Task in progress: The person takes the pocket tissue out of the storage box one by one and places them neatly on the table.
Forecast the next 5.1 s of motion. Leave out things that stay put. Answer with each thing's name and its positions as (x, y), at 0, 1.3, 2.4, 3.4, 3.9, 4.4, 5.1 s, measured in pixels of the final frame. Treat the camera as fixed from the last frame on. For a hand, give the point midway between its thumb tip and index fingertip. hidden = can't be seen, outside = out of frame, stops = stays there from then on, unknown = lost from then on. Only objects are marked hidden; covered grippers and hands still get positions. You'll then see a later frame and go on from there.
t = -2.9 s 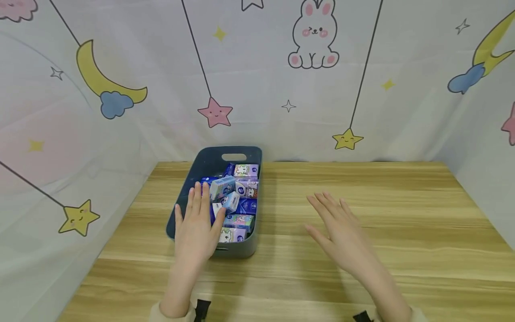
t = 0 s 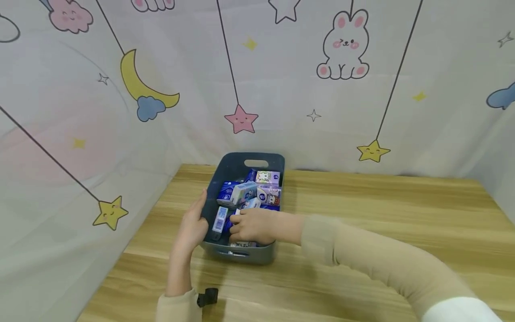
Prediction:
purple tissue pack with white cartoon: (243, 243) (299, 181) (313, 201) stops
right hand: (235, 239) (294, 184) (307, 199) (299, 190) (269, 195) (244, 230) (235, 239)

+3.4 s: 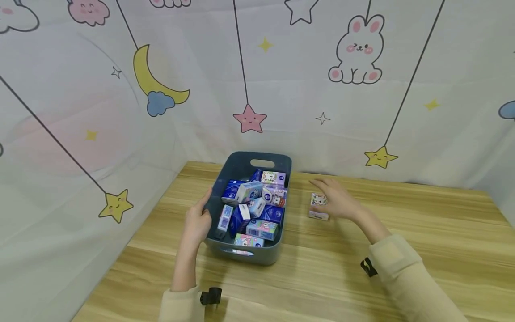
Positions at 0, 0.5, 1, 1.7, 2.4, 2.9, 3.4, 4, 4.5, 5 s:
blue and pink cartoon tissue pack: (249, 241) (249, 241) (249, 241) (250, 244) (247, 241) (244, 240) (245, 215) (290, 180) (328, 190) (339, 201)
right hand: (304, 192) (275, 196) (248, 229) (239, 238) (236, 240) (240, 233) (240, 213) (284, 181) (321, 190) (330, 200)

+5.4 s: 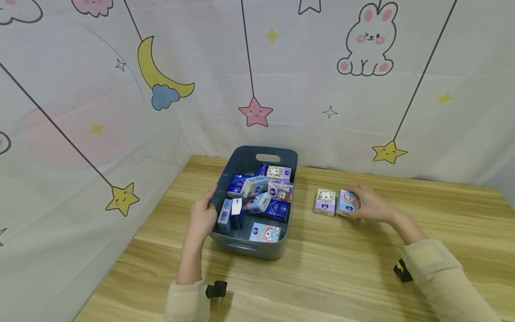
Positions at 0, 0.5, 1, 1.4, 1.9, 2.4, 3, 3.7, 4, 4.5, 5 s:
pastel rainbow cartoon tissue pack: (265, 233) (265, 233) (265, 233) (265, 233) (265, 233) (265, 233) (261, 236) (256, 233) (252, 220) (267, 198) (302, 187)
right hand: (339, 201) (336, 203) (334, 202) (315, 187) (263, 211) (254, 224) (254, 234) (254, 228) (247, 219) (259, 197) (293, 187)

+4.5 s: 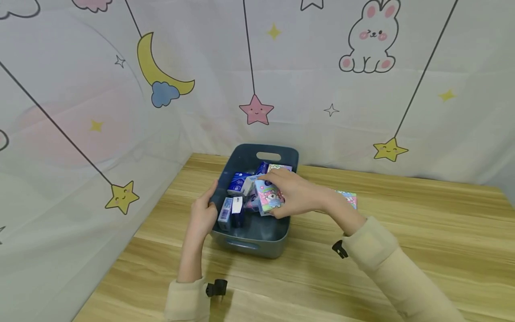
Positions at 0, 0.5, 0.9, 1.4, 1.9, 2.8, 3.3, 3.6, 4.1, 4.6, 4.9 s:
pastel rainbow cartoon tissue pack: (270, 197) (304, 185) (334, 186) (359, 195) (367, 203) (368, 207) stops
right hand: (260, 195) (295, 185) (324, 187) (347, 195) (355, 200) (354, 204) (353, 202) (342, 190) (302, 177) (273, 180) (271, 185)

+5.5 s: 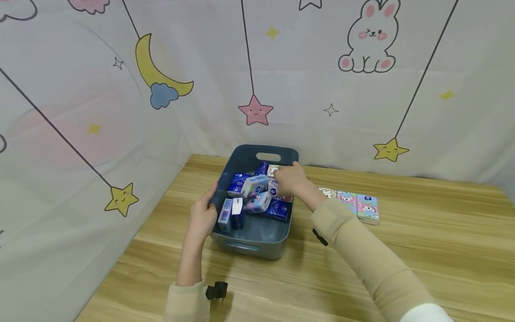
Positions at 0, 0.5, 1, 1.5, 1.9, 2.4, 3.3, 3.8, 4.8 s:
purple tissue pack with red cartoon: (279, 190) (276, 185) (285, 162) (329, 172) (366, 184) (391, 201) (391, 210) stops
right hand: (271, 185) (272, 180) (283, 163) (326, 171) (364, 179) (391, 195) (388, 206) (388, 207) (369, 195)

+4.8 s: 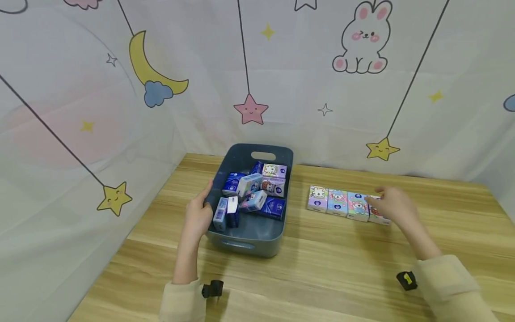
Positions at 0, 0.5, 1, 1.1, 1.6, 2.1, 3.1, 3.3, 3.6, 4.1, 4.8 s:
light blue cartoon tissue pack: (253, 200) (253, 200) (253, 200) (251, 200) (249, 201) (252, 202) (290, 177) (318, 175) (358, 180) (405, 196) (403, 211)
right hand: (362, 194) (291, 179) (254, 190) (250, 197) (249, 203) (251, 204) (290, 177) (319, 175) (356, 183) (400, 201) (400, 213)

